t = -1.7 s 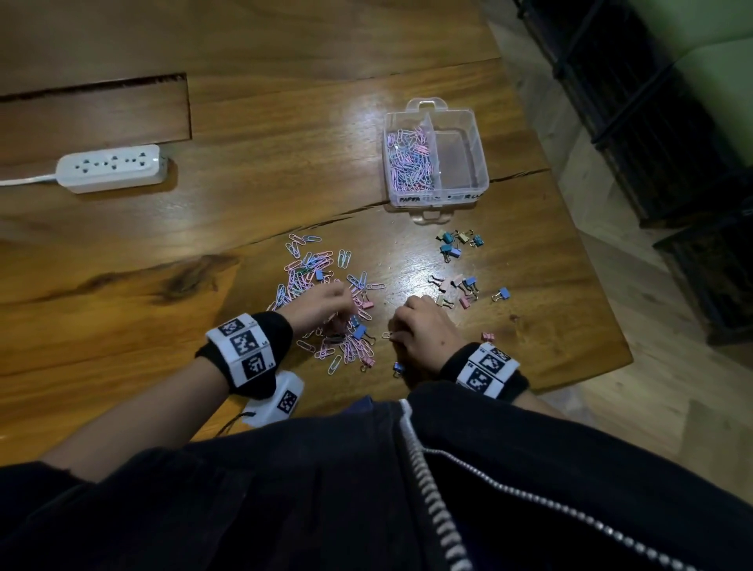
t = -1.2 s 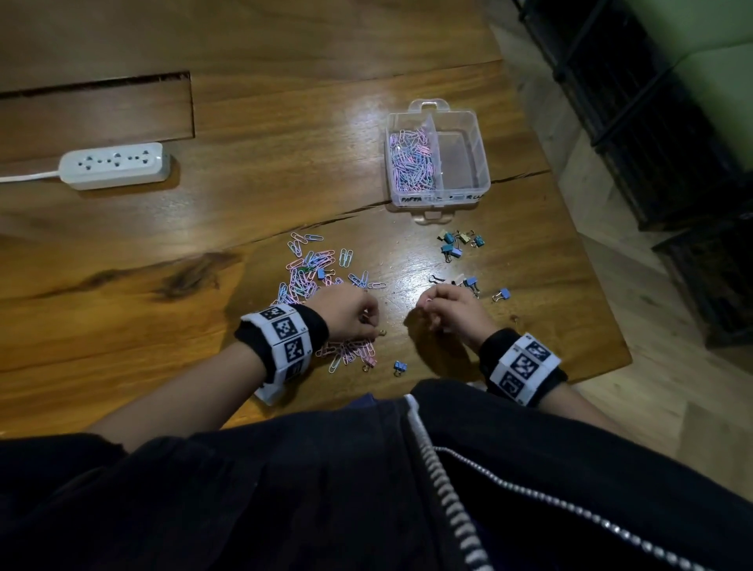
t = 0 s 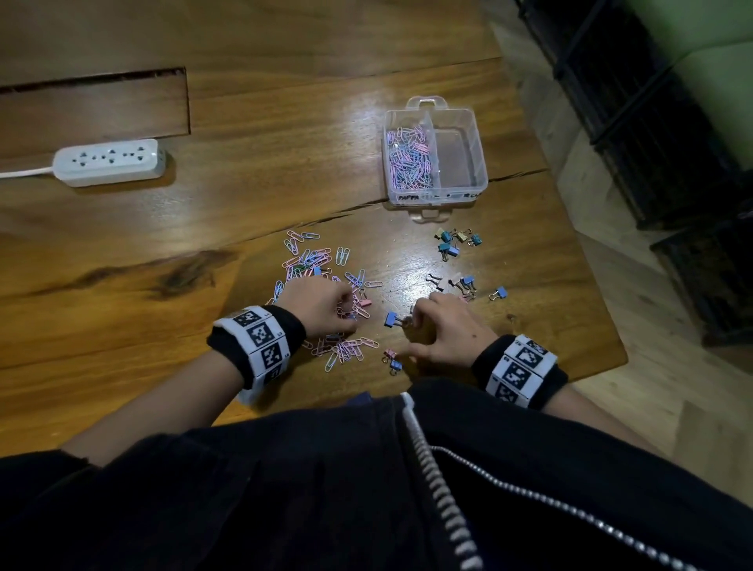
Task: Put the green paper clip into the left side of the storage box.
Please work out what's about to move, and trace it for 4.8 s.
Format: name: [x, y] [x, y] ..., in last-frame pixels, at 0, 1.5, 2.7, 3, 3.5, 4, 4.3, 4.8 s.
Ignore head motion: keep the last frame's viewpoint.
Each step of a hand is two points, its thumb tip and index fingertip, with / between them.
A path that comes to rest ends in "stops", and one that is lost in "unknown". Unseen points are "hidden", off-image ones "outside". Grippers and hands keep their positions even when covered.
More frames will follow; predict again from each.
small bunch of pastel paper clips: hidden hidden hidden hidden hidden hidden [350, 292] [384, 268]
left hand: [363, 315]/[348, 306] [364, 286]/[359, 272] [328, 271]/[324, 266] [307, 277]/[298, 258] [325, 261]/[312, 263] [263, 277]/[258, 265] [285, 281]/[270, 287] [323, 298]/[308, 293]
right hand: [397, 350]/[415, 324] [403, 299]/[404, 296] [398, 305]/[401, 292] [392, 312]/[400, 300] [363, 265]/[361, 266] [325, 311]/[330, 278] [352, 286]/[350, 288] [381, 257]/[379, 255]

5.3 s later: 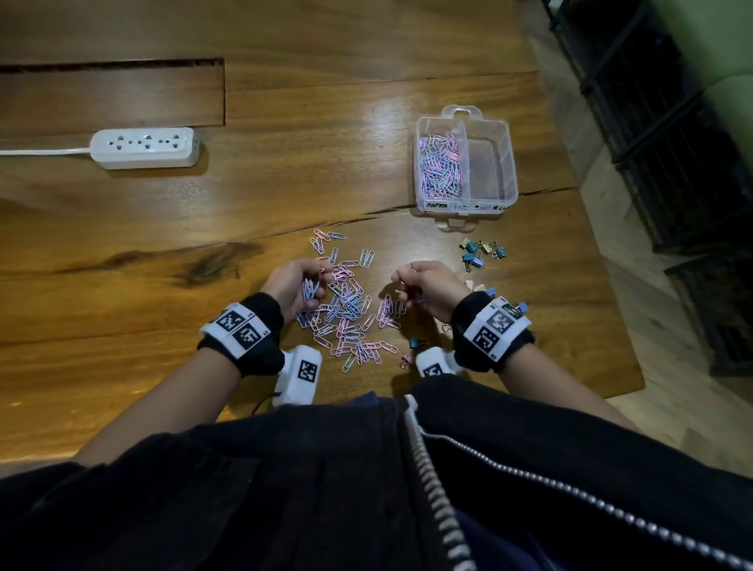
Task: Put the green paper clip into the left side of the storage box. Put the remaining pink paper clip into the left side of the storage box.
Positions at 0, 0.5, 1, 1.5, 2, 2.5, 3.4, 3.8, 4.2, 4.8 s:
small bunch of pastel paper clips: [406, 288] [419, 277] [385, 303] [408, 273] [454, 160] hidden hidden hidden hidden hidden
bunch of pink and blue paper clips: [309, 288] [315, 287] [320, 286] [346, 253] [372, 218] [400, 182] hidden hidden hidden hidden
left hand: [316, 270]/[330, 269] [362, 272]/[320, 256] [329, 272]/[330, 280] [358, 276]/[334, 283] [359, 285]/[342, 293] [404, 172]/[411, 175] [342, 246]/[346, 227] [342, 311]/[334, 270] [343, 319]/[338, 289] [323, 295]/[332, 291]
right hand: [397, 268]/[395, 278] [411, 282]/[401, 279] [367, 315]/[401, 308] [406, 272]/[412, 279] [453, 161]/[450, 172] [450, 159]/[442, 154] [428, 277]/[417, 272] [402, 333]/[398, 307] [395, 315]/[394, 284] [364, 309]/[359, 294]

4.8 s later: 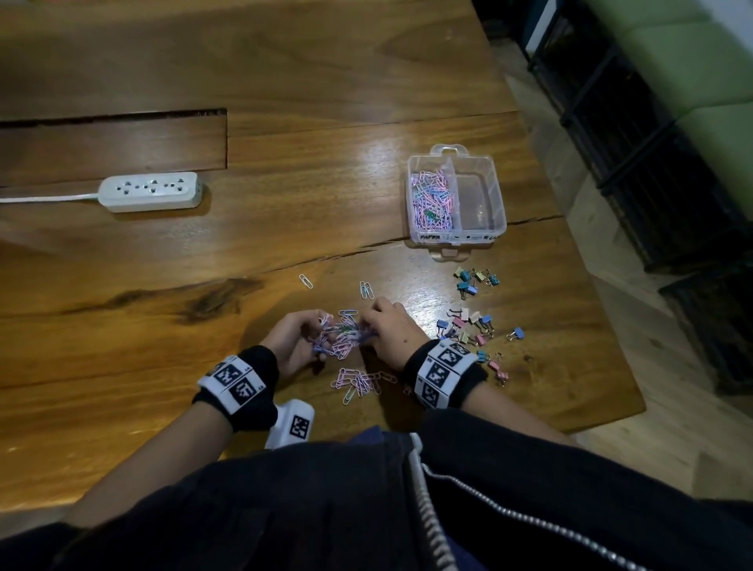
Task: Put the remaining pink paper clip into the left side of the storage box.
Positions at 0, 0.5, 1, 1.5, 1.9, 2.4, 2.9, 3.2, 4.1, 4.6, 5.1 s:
teal binder clip: [418, 369] [418, 369] [418, 369] [418, 369] [418, 369] [418, 369] [418, 369] [418, 369] [427, 364] [482, 358] [482, 358]
bunch of pink and blue paper clips: [333, 338] [342, 337] [328, 334] [311, 331] [319, 319] [425, 197] hidden hidden hidden hidden hidden
small bunch of pastel paper clips: [361, 334] [381, 318] [386, 317] hidden hidden hidden [441, 187] hidden hidden hidden hidden
left hand: [323, 327]/[331, 323] [329, 293]/[331, 311] [363, 340]/[344, 328] [328, 311]/[325, 317] [336, 288]/[340, 302] [430, 166]/[439, 190] [369, 232]/[369, 219] [310, 287]/[315, 263] [363, 360]/[347, 309] [352, 340]/[352, 332] [302, 289]/[305, 300]
right hand: [364, 340]/[358, 325] [379, 320]/[382, 318] [386, 293]/[390, 313] [361, 309]/[379, 302] [363, 331]/[372, 322] [447, 240]/[455, 254] [437, 185]/[430, 190] [430, 224]/[417, 217] [427, 364]/[426, 320] [378, 357]/[368, 331] [388, 329]/[384, 327]

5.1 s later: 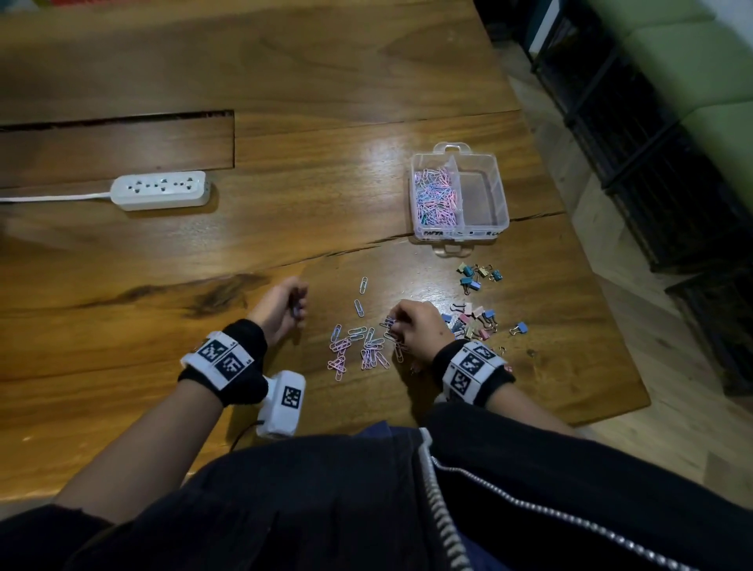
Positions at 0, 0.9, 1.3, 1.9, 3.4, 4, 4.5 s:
handful of pastel paper clips: hidden [322, 327] [332, 318] [348, 305] [333, 325] hidden hidden
handful of pink and white paper clips: hidden hidden hidden hidden [378, 342] [410, 313] [413, 334]
left hand: [307, 284]/[311, 293] [334, 307]/[340, 314] [365, 341]/[348, 328] [346, 308]/[351, 309] [345, 303]/[352, 311] [360, 332]/[353, 345] [358, 302]/[364, 322]
right hand: [392, 323]/[388, 322] [411, 330]/[402, 331] [411, 364]/[408, 372] [414, 359]/[414, 343] [376, 349]/[384, 324] [404, 322]/[399, 305] [426, 329]/[413, 332]

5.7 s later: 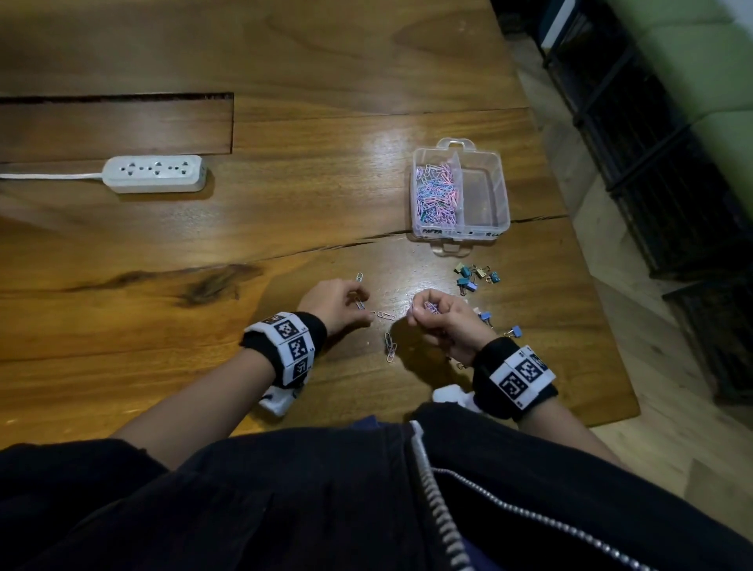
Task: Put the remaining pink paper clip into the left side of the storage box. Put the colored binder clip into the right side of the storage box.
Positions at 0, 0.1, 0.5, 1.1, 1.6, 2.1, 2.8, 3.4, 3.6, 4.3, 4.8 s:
handful of pastel paper clips: hidden hidden hidden hidden hidden hidden [359, 257] [435, 184] hidden hidden hidden
handful of pink and white paper clips: [428, 308] [424, 309] [421, 309] [418, 310] [415, 310] hidden hidden [458, 170] [445, 174] hidden hidden
pink paper clip: hidden hidden hidden hidden hidden hidden hidden hidden [450, 250] [450, 210] [450, 180]
left hand: [376, 312]/[368, 299] [373, 311]/[368, 295] [349, 297]/[348, 307] [344, 278]/[345, 299] [351, 308]/[341, 315] [364, 269]/[353, 277] [375, 252]/[364, 245] [433, 125]/[430, 167] [415, 176]/[419, 182] [436, 272]/[445, 266] [448, 190]/[453, 182]
right hand: [412, 309]/[413, 305] [412, 311]/[401, 296] [392, 312]/[397, 329] [388, 339]/[391, 332] [398, 313]/[402, 310] [395, 278]/[404, 301] [392, 318]/[396, 324] [454, 170]/[454, 181] [443, 165]/[437, 172] [499, 291]/[495, 285] [471, 281]/[472, 253]

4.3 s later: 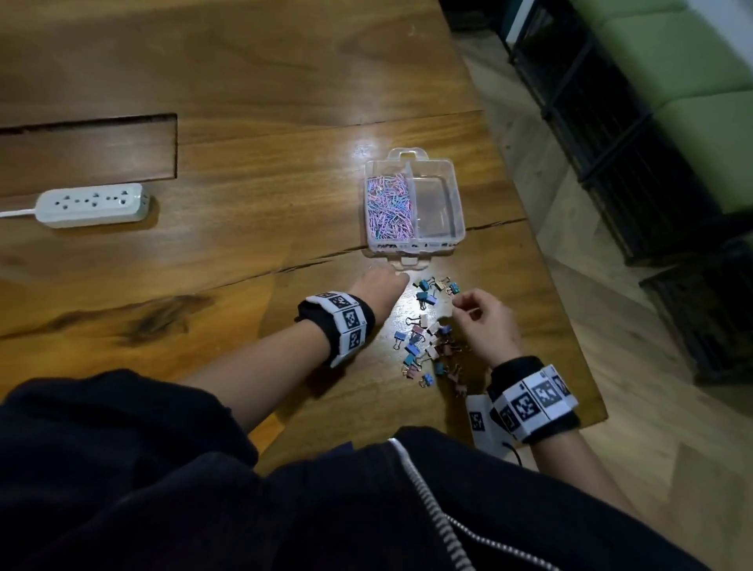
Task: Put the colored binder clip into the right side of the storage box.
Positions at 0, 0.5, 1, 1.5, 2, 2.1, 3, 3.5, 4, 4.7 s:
pink paper clip: [398, 226] [396, 195] hidden hidden hidden hidden hidden hidden hidden hidden
bunch of colored binder clips: hidden hidden hidden [411, 338] [427, 266] [439, 220] stops
blue binder clip with silver handles: hidden hidden hidden [428, 331] [427, 323] [427, 323] [428, 325] [437, 325] [445, 325] [450, 213]
left hand: [393, 289]/[403, 281] [396, 205]/[402, 196] [410, 326]/[433, 286] [408, 336]/[414, 327] [426, 274]/[425, 269] [437, 234]/[436, 227] [396, 371]/[432, 348] [399, 355]/[406, 352] [444, 206]/[446, 208] [417, 394]/[430, 369]
right hand: [455, 305]/[451, 300] [429, 295]/[429, 266] [438, 314]/[428, 292] [434, 343]/[429, 299] [434, 335]/[437, 326] [437, 335]/[439, 326] [443, 337]/[422, 296] [440, 331]/[431, 326] [442, 334]/[438, 327] [450, 246]/[449, 227]

